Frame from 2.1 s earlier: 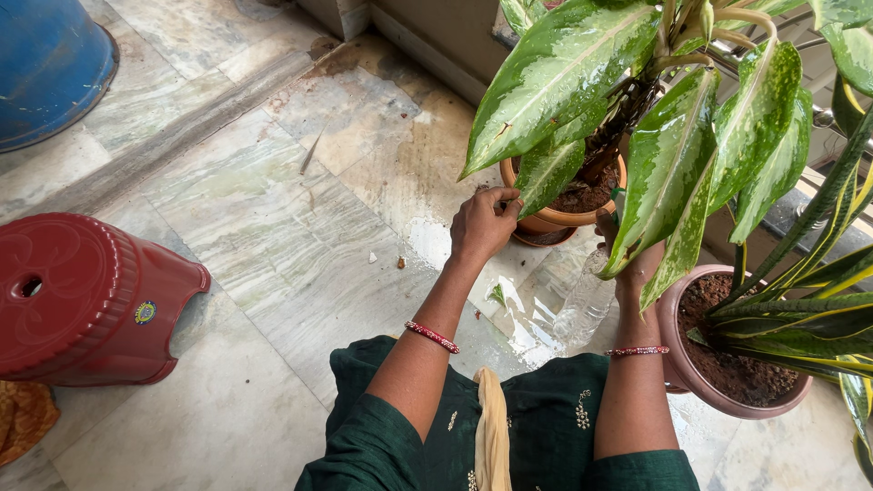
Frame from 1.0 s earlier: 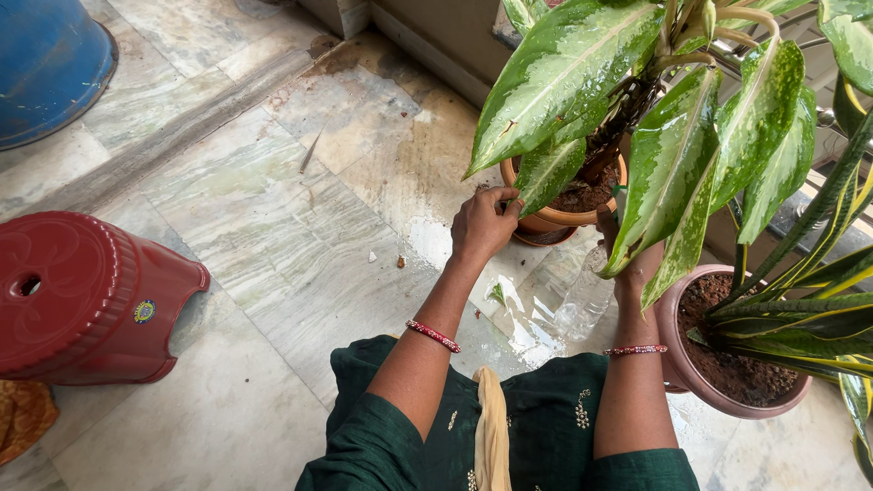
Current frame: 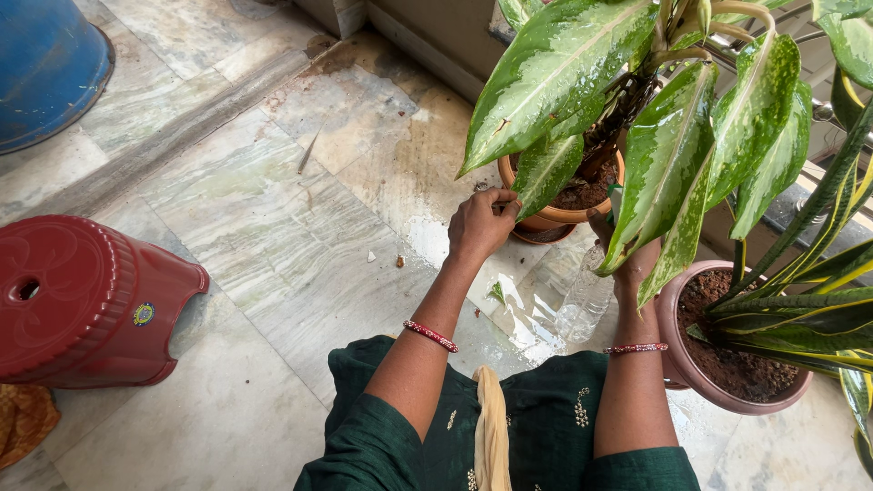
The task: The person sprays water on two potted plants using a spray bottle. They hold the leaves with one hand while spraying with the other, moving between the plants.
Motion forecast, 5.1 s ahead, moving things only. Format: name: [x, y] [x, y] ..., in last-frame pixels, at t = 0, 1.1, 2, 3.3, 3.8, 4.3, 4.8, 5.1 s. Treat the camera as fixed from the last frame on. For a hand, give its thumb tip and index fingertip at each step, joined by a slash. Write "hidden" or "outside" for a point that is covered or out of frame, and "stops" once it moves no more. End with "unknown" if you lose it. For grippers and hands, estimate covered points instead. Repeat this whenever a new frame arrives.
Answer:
clear spray bottle with white and green nozzle: [597, 267] [593, 272] [594, 272] [587, 267] [583, 269] [589, 276] [586, 285] [586, 287]
left hand: [518, 207]/[513, 201] [523, 213]/[510, 207] [524, 213]/[512, 208] [528, 211]/[517, 202] [567, 181]/[557, 148] [553, 189]/[535, 168] [538, 196]/[530, 191] [530, 189]/[525, 184]
right hand: [591, 214]/[613, 213] [588, 220]/[602, 218] [600, 219]/[616, 218] [578, 218]/[591, 212] [575, 225]/[594, 213] [580, 219]/[609, 205] [568, 228]/[587, 222] [567, 231]/[585, 229]

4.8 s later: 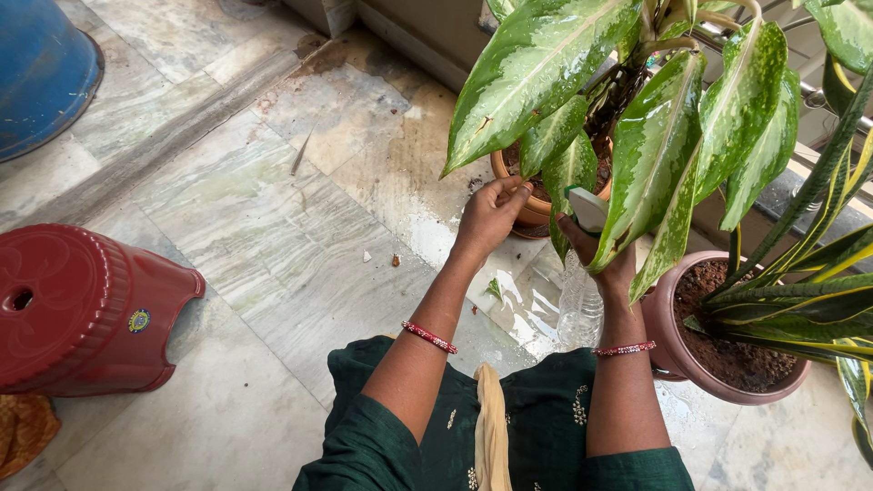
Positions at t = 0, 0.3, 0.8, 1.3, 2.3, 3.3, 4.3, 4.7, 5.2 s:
clear spray bottle with white and green nozzle: [580, 276] [580, 278] [578, 276] [580, 274] [578, 267] [571, 260] stops
left hand: [529, 188]/[521, 182] [520, 181]/[516, 176] [544, 181]/[531, 146] [556, 182]/[543, 147] [554, 172]/[549, 142] [501, 197]/[500, 179] [502, 199]/[503, 184] [501, 198]/[501, 182] [519, 175]/[508, 155]
right hand: [559, 219]/[580, 212] [559, 222]/[578, 220] [559, 220]/[578, 215] [562, 218]/[581, 209] [562, 214]/[589, 201] [571, 195]/[593, 188] [588, 201]/[605, 193] [595, 196]/[615, 193] [581, 198]/[608, 186]

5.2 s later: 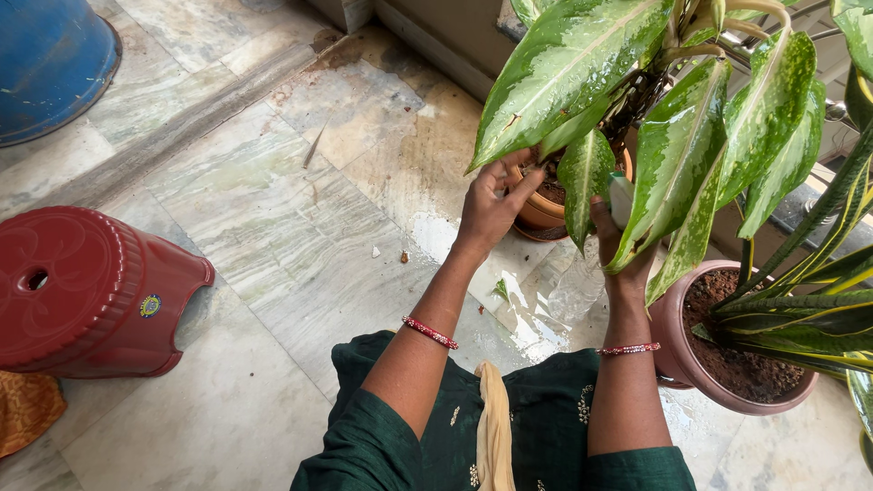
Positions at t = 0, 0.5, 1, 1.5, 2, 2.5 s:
clear spray bottle with white and green nozzle: [589, 265] [620, 256] [601, 261] [601, 262] [605, 262] [616, 252]
left hand: [538, 176]/[527, 156] [506, 148]/[510, 152] [549, 183]/[547, 176] [555, 189]/[555, 175] stops
right hand: [599, 202]/[626, 191] [612, 188]/[622, 182] [618, 185]/[628, 173] [626, 181]/[622, 177] [637, 185]/[629, 188] [663, 180]/[657, 179]

